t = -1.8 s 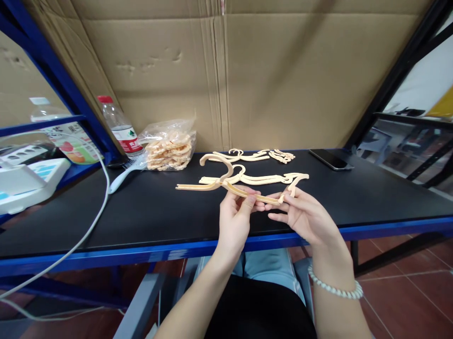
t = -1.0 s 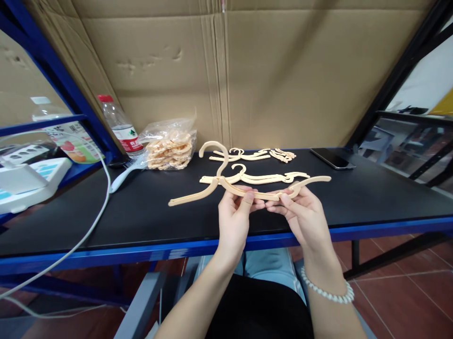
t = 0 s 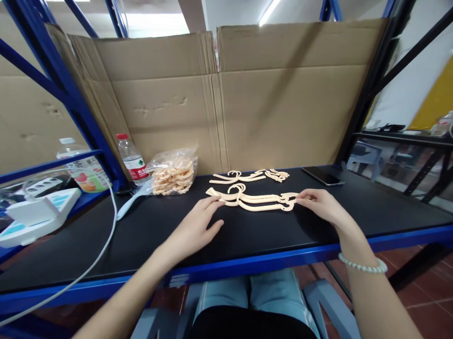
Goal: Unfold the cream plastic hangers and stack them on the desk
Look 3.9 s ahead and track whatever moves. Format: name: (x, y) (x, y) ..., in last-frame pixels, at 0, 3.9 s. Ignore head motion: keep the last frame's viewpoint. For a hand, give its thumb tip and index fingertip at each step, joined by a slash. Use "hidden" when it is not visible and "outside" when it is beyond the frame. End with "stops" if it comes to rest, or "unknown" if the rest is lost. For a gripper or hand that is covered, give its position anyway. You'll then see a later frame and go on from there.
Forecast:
right hand: (297, 200)/(297, 203) (253, 179)/(250, 179)

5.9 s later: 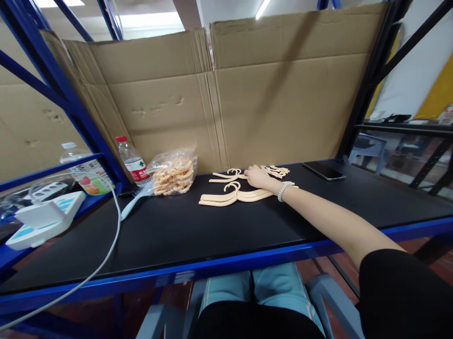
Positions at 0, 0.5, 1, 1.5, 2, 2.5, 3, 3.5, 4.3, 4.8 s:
cream plastic hanger: (236, 178) (237, 177) (234, 173) (232, 174) (233, 185) (231, 189) (231, 189) (224, 189) stops
cream hanger end piece: hidden hidden hidden hidden (274, 170) (271, 171) (272, 167) (262, 164) (273, 175) (272, 175)
right hand: (250, 176)/(247, 177) (251, 174)/(247, 176) (249, 169)/(247, 170) (245, 179)/(246, 178) (274, 161)/(273, 163) (272, 174)/(273, 174) (276, 164)/(274, 169) (264, 172)/(263, 170) (263, 185)/(265, 183) (262, 188)/(265, 188)

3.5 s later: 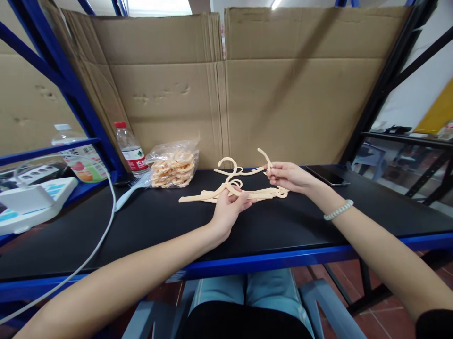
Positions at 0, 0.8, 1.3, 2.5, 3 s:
cream plastic hanger: (226, 186) (224, 188) (223, 188) (221, 184) (237, 197)
cream hanger end piece: (268, 164) (278, 176) (277, 176) (279, 175) (285, 192)
left hand: (251, 191)/(241, 193) (245, 192)/(238, 191) (246, 192)/(238, 191) (244, 188)/(236, 189) (258, 204)/(255, 204)
right hand: (269, 172)/(268, 170) (268, 186)/(269, 184) (266, 188)/(268, 189) (264, 184)/(269, 184) (288, 190)/(289, 187)

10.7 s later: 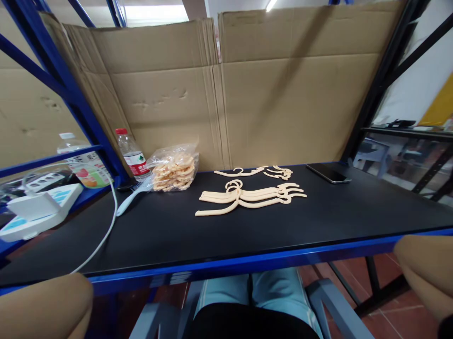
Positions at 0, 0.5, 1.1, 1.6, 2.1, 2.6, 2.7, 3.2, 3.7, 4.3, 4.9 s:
cream plastic hanger: (241, 174) (241, 174) (239, 175) (238, 154) (246, 196) (242, 196) (241, 196) (238, 199) (236, 198) (236, 198) (229, 186)
cream hanger end piece: hidden (277, 176) (271, 174) (272, 174) (272, 171) (270, 167) (275, 163) (285, 184) (285, 187) (284, 184) (290, 179)

